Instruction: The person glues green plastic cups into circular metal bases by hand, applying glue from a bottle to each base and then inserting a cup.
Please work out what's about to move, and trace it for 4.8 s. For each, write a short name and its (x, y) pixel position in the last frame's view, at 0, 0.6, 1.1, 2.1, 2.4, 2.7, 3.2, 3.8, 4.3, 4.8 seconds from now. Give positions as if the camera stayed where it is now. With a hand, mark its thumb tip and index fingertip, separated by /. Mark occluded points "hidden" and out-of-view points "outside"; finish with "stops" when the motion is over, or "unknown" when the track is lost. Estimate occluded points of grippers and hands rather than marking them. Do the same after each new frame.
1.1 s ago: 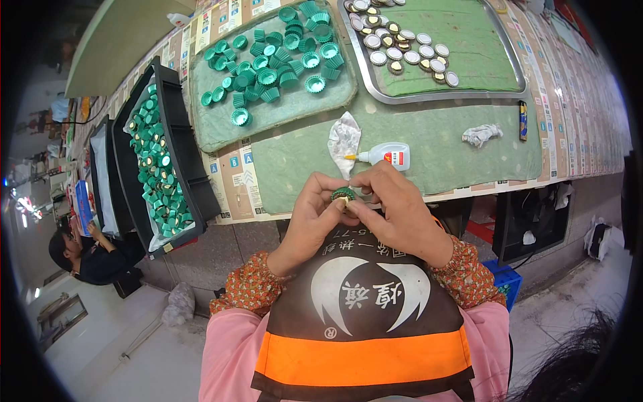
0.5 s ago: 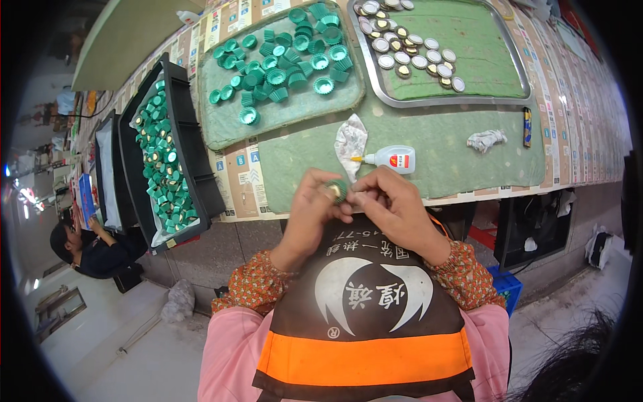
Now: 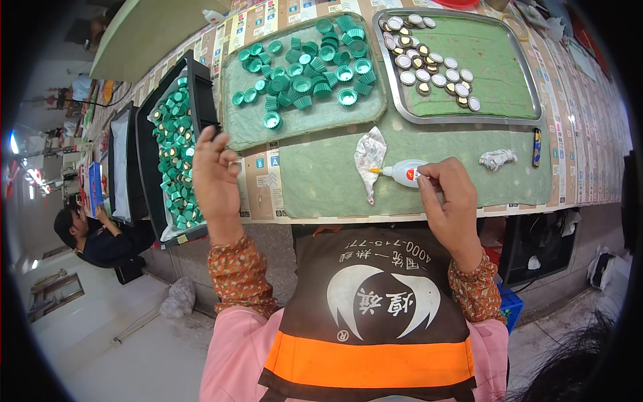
white glue bottle with yellow nozzle: (409, 173) (410, 171) (411, 183) (405, 231) (402, 232) (400, 232) (410, 220) (411, 182) (401, 176) (404, 176)
green fluted plastic cup: (271, 120) (274, 122) (382, 195) (361, 190) (362, 193) (364, 197) (358, 196) (344, 191) (346, 192) (348, 186)
left hand: (202, 146)/(211, 129) (275, 127)/(268, 121) (370, 194)/(378, 179) (346, 194)/(362, 174) (352, 202)/(368, 176) (355, 204)/(370, 180) (347, 198)/(364, 190) (343, 205)/(343, 179) (346, 205)/(343, 179) (344, 195)/(348, 170)
right hand: (424, 181)/(424, 171) (413, 183)/(411, 158) (387, 192)/(399, 176) (392, 233)/(399, 211) (387, 232)/(394, 216) (387, 231)/(394, 217) (394, 222)/(401, 206) (410, 183)/(406, 170) (404, 180)/(406, 158) (429, 97)/(430, 86)

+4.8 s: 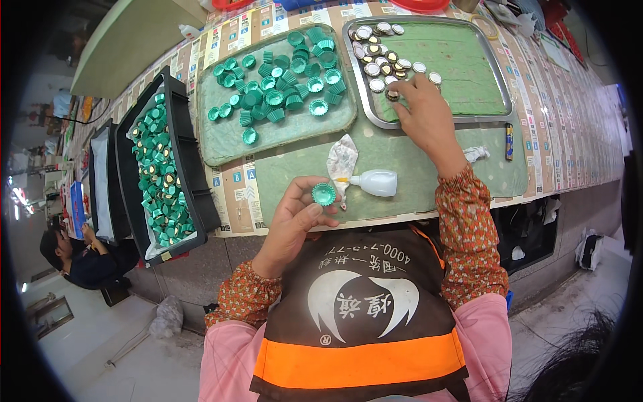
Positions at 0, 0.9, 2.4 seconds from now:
green fluted plastic cup: (323, 194) (325, 193) (340, 210)
round brown and gold disc: (393, 94) (403, 121) (347, 206)
left hand: (320, 203)/(323, 178) (318, 197)/(329, 180) (333, 213)/(346, 193)
right hand: (399, 102)/(399, 91) (408, 132)/(408, 114) (356, 222)/(350, 196)

